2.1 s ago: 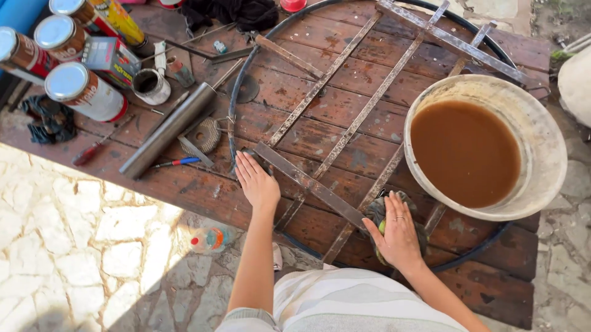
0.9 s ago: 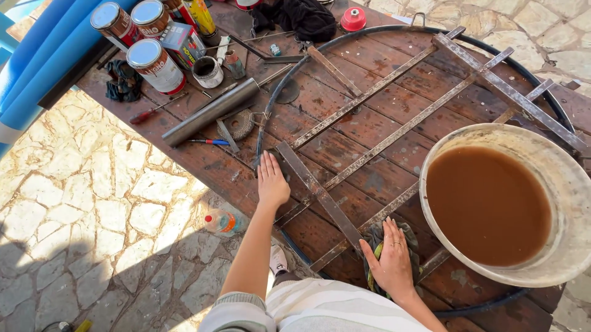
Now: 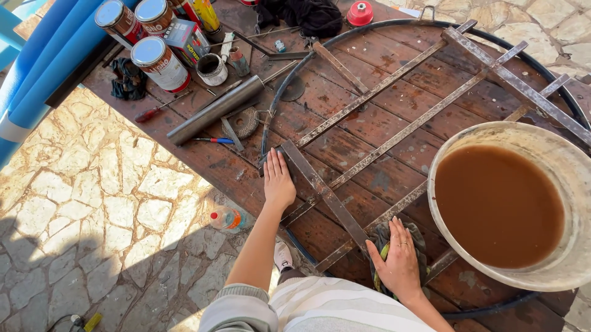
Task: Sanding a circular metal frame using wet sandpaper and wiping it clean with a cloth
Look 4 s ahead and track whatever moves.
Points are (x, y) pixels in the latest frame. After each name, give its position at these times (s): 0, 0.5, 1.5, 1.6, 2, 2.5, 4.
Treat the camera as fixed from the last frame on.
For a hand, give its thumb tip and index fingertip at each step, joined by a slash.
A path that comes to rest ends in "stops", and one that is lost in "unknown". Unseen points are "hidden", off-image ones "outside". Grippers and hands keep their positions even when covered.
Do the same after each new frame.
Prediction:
left hand: (289, 176)/(277, 150) (285, 168)/(266, 150) (288, 169)/(270, 149) (291, 175)/(273, 155) (284, 180)/(277, 154) (282, 178)/(271, 154) (273, 179)/(259, 157)

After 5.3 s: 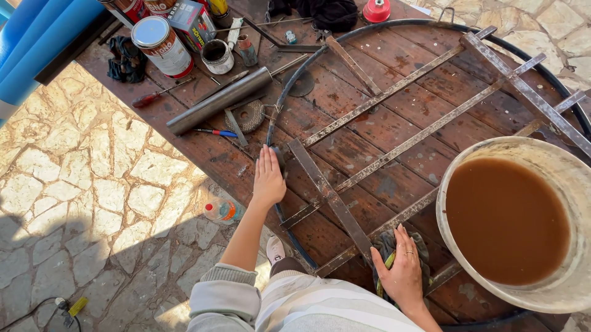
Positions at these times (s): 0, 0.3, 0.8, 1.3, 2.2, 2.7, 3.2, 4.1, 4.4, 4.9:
dark sandpaper sheet: (274, 160) (274, 159) (277, 168) (270, 164) (205, 185) (195, 165) (179, 160) (145, 160) (178, 160) (250, 180)
gray cloth with yellow-green trim: (400, 258) (399, 257) (401, 260) (399, 262) (288, 192) (273, 172) (243, 168) (197, 161) (196, 156) (196, 156)
left hand: (286, 173)/(273, 151) (286, 175)/(274, 152) (292, 182)/(282, 157) (286, 173)/(273, 153) (194, 185)/(206, 173) (185, 166)/(198, 157) (168, 160)/(184, 150) (133, 160)/(145, 149) (162, 159)/(179, 152) (230, 173)/(254, 164)
right hand: (373, 251)/(395, 230) (374, 251)/(397, 230) (373, 250)/(396, 229) (372, 250)/(395, 229) (298, 191)/(304, 174) (250, 174)/(260, 153) (246, 173)/(261, 151) (196, 183)/(209, 145) (189, 192)/(193, 184) (249, 203)/(252, 196)

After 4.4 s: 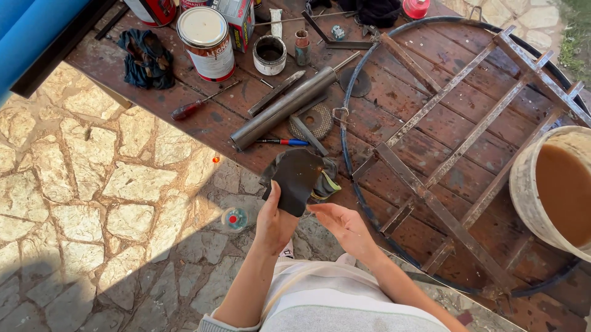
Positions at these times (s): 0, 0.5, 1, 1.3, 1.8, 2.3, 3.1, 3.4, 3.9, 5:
dark sandpaper sheet: (297, 180) (375, 192) (572, 186) (553, 183) (557, 176) outside (388, 158) (367, 170) (368, 177) (367, 177)
left hand: (278, 181)/(296, 170) (360, 187)/(368, 173) (328, 167)/(306, 144) (318, 162)/(307, 153) (315, 162)/(305, 154) (314, 161)/(304, 152) (312, 165)/(301, 155) stops
right hand: (318, 214)/(311, 204) (382, 216)/(376, 207) (565, 193)/(573, 196) (555, 197)/(556, 192) (573, 174)/(578, 175) outside (382, 170)/(387, 148) (346, 189)/(356, 167) (351, 195)/(357, 173) (356, 195)/(359, 173)

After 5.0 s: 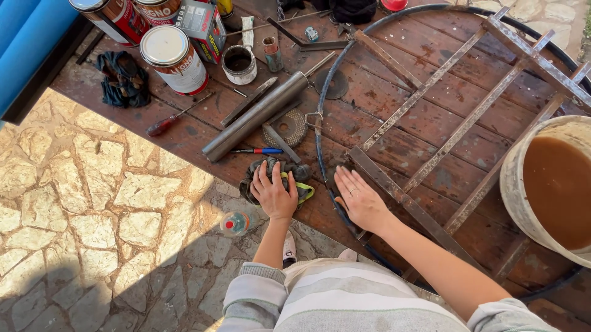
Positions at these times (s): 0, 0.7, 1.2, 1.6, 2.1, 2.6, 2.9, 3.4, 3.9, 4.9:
dark sandpaper sheet: (342, 178) (345, 179) (335, 184) (345, 171) (343, 176) (335, 185) (340, 185) (327, 183) (341, 172) (333, 187)
right hand: (331, 198)/(333, 174) (328, 198)/(333, 175) (318, 202)/(325, 178) (322, 192)/(331, 168) (323, 195)/(333, 172) (319, 201)/(326, 177) (322, 201)/(329, 178) (315, 200)/(321, 176) (318, 194)/(328, 169) (317, 205)/(325, 179)

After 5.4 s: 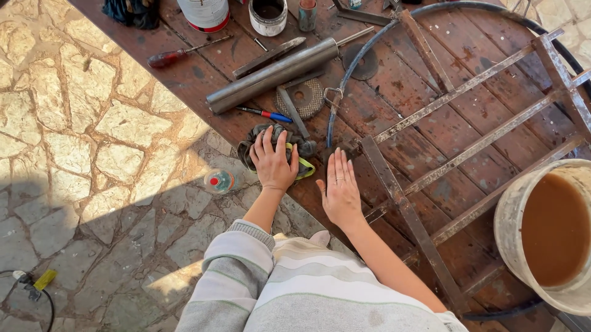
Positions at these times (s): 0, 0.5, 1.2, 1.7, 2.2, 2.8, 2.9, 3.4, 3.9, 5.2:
dark sandpaper sheet: (338, 161) (348, 165) (342, 157) (347, 167) (334, 175) (331, 173) (348, 165) (336, 172) (335, 156) (335, 169)

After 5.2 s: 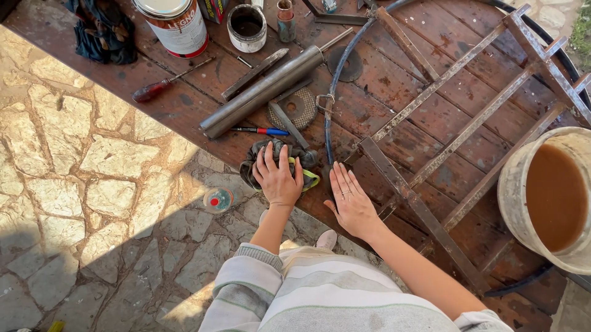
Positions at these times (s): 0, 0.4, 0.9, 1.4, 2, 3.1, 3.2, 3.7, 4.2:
dark sandpaper sheet: (340, 176) (352, 167) (341, 178) (340, 178) (329, 176) (377, 188) (418, 190) (461, 201) (493, 210)
gray cloth with yellow-green trim: (279, 164) (279, 167) (278, 165) (280, 164) (278, 161) (282, 161) (283, 160) (330, 149) (323, 159)
left hand: (295, 157)/(283, 144) (296, 157)/(285, 145) (297, 157)/(286, 145) (297, 157)/(286, 145) (298, 157)/(290, 144) (298, 152)/(285, 139) (293, 148)/(285, 138) (364, 161)/(351, 126) (330, 167)/(333, 148)
right hand: (325, 198)/(333, 169) (332, 191)/(339, 163) (328, 197)/(334, 169) (325, 197)/(333, 169) (318, 193)/(327, 166) (375, 201)/(389, 177) (405, 205)/(420, 181) (457, 218)/(472, 196) (492, 226)/(507, 204)

